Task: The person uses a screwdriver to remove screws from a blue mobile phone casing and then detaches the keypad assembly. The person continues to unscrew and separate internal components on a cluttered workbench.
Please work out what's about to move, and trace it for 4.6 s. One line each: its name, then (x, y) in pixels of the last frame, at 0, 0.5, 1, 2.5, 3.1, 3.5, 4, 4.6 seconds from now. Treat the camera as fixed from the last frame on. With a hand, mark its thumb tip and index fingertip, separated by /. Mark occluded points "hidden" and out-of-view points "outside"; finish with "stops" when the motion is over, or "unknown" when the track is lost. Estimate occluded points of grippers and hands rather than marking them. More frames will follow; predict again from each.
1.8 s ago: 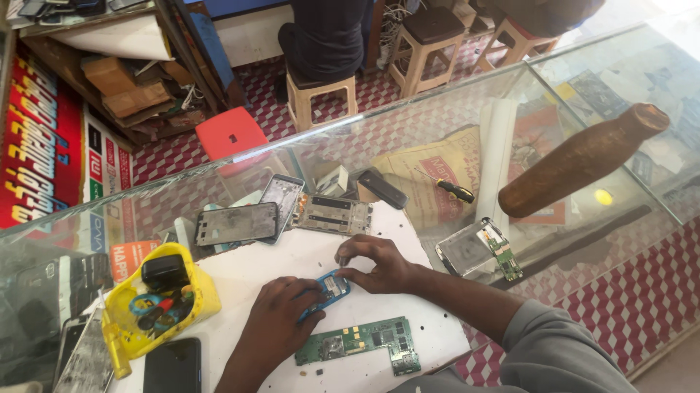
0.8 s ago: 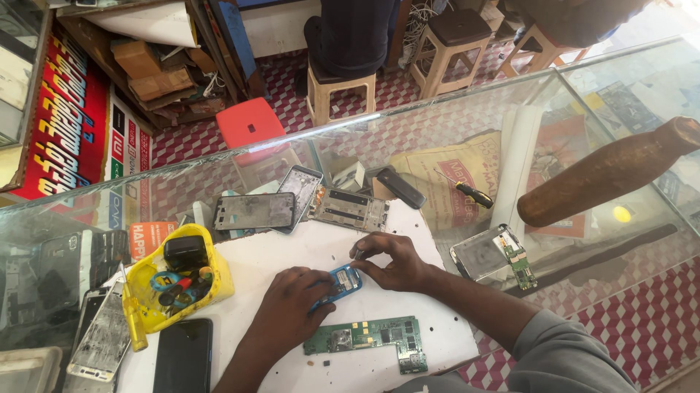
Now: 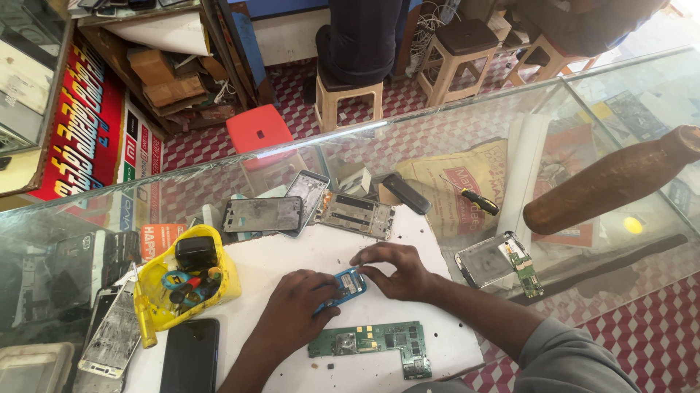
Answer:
silver precision screwdriver: (361, 260) (362, 257) (362, 257) (363, 253) (364, 256) (367, 254) (368, 256) (370, 248)
left hand: (335, 316)/(335, 294) (335, 315)/(335, 295) (336, 314)/(335, 293) (336, 313)/(337, 293) (336, 315)/(337, 288) (336, 314)/(339, 290) (338, 312)/(338, 272) (338, 309)/(329, 270)
right hand: (360, 274)/(364, 255) (358, 271)/(365, 247) (358, 271)/(363, 243) (358, 265)/(366, 241) (365, 266)/(372, 249) (366, 266)/(372, 244) (367, 266)/(369, 245) (367, 265)/(374, 237)

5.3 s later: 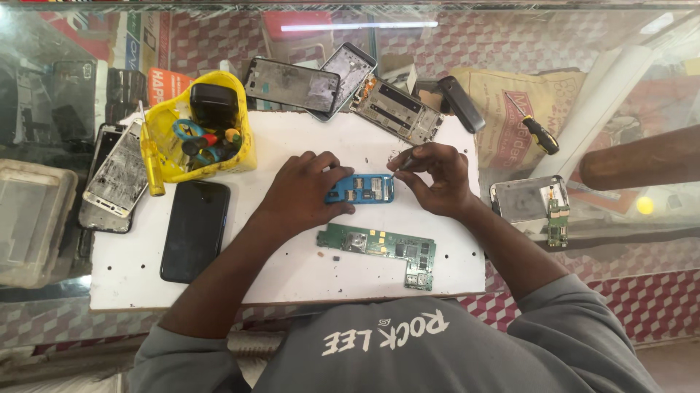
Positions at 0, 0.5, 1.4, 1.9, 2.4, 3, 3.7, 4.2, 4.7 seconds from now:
silver precision screwdriver: (408, 164) (397, 181) (387, 180) (395, 174) stops
left hand: (350, 214)/(351, 174) (364, 206)/(362, 164) (361, 226)/(361, 176) stops
right hand: (399, 174)/(417, 150) (396, 195)/(406, 158) (386, 191)/(400, 174) (385, 186)/(407, 169) (383, 190)/(407, 166) (381, 190)/(403, 168) (382, 186)/(402, 161) stops

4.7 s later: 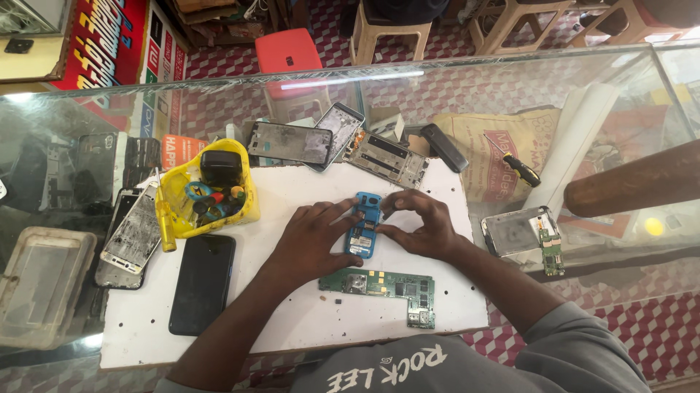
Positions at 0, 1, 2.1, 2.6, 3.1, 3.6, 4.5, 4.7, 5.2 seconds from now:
silver precision screwdriver: (387, 213) (388, 215) (396, 223) (398, 221) (392, 232) (394, 225) (405, 193) stops
left hand: (358, 266)/(357, 220) (358, 264)/(357, 217) (352, 250)/(362, 217) (354, 250)/(361, 222) (360, 249)/(363, 222) (358, 248)/(364, 216) (349, 251)/(355, 219) stops
right hand: (381, 229)/(398, 204) (380, 225)/(398, 207) (392, 230)/(409, 215) (391, 229)/(412, 214) (382, 237)/(400, 230) (387, 233)/(410, 220) (398, 209)/(419, 184) (402, 206)/(427, 181) (402, 210)/(425, 186)

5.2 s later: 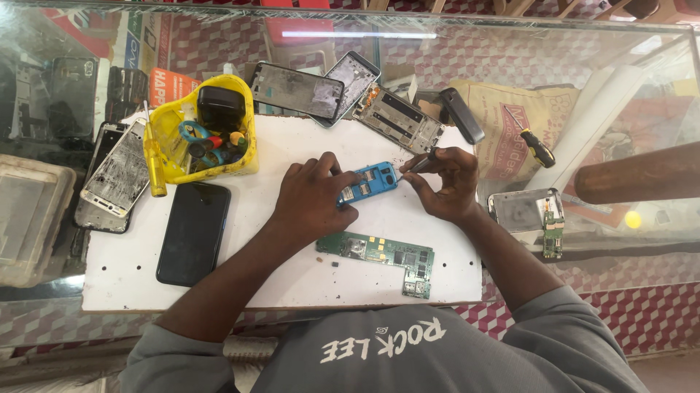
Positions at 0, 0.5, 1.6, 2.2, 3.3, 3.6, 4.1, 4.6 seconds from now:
silver precision screwdriver: (418, 165) (417, 164) (405, 175) (407, 174) (421, 153) (419, 155) (418, 154) (409, 168)
right hand: (408, 177)/(437, 154) (406, 175)/(437, 156) (396, 185)/(415, 162) (402, 186)/(418, 167) (417, 161)/(447, 135) (416, 164)/(443, 138) (413, 164)/(442, 137) (398, 177)/(417, 156)

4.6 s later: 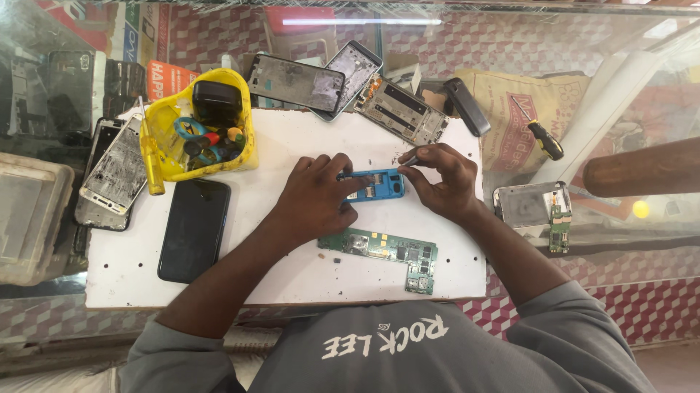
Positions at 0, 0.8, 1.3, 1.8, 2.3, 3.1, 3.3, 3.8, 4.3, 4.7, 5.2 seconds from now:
blue and black keypad phone: (371, 186) (372, 187) (376, 188) (380, 187) (380, 189) (380, 191) (380, 192) (380, 194) (382, 192) (387, 187) (389, 177)
silver precision screwdriver: (412, 160) (415, 159) (414, 168) (417, 160) (419, 157) (414, 159) (410, 166) (413, 160) (412, 160) (429, 149) (441, 145)
left hand: (347, 211)/(365, 186) (344, 211)/(364, 185) (358, 213)/(372, 187) (358, 213)/(373, 189) (357, 214)/(371, 193) (355, 215)/(374, 195) (354, 214)/(373, 196) (353, 214)/(375, 194) (355, 215)/(374, 194) (365, 206)/(378, 188) (367, 194)/(374, 176)
right hand: (401, 170)/(420, 149) (405, 170)/(426, 146) (405, 178)/(431, 157) (408, 172)/(436, 147) (410, 167)/(438, 141) (407, 171)/(435, 144) (408, 172)/(434, 146) (406, 174)/(430, 142) (406, 175)/(429, 141) (423, 157)/(455, 120) (433, 153)/(472, 120)

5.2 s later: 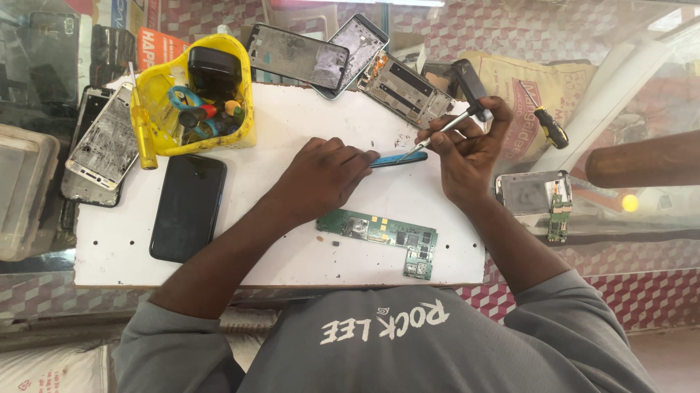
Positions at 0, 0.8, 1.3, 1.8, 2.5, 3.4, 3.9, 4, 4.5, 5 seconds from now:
blue and black keypad phone: (390, 160) (384, 163) (375, 159) (365, 153) (363, 147) (364, 194) (360, 187) (360, 186) (352, 176) (342, 163)
silver precision screwdriver: (445, 129) (444, 130) (448, 119) (443, 116) (442, 115) (416, 127) (438, 140) (437, 139) (418, 167) (417, 153)
left hand: (367, 176)/(375, 158) (368, 165)/(365, 153) (360, 158)/(358, 148) (348, 148)/(347, 146) (344, 134)/(344, 135) (378, 179)/(378, 177) (368, 166)/(369, 160) (368, 165)/(368, 157) (357, 149)/(362, 133) (346, 134)/(351, 120)
right hand: (436, 137)/(478, 104) (429, 140)/(470, 114) (442, 122)/(485, 93) (440, 116)/(483, 90) (439, 118)/(478, 88) (404, 160)/(443, 87) (406, 155)/(467, 117) (406, 156)/(465, 123) (401, 168)/(441, 173) (408, 156)/(428, 157)

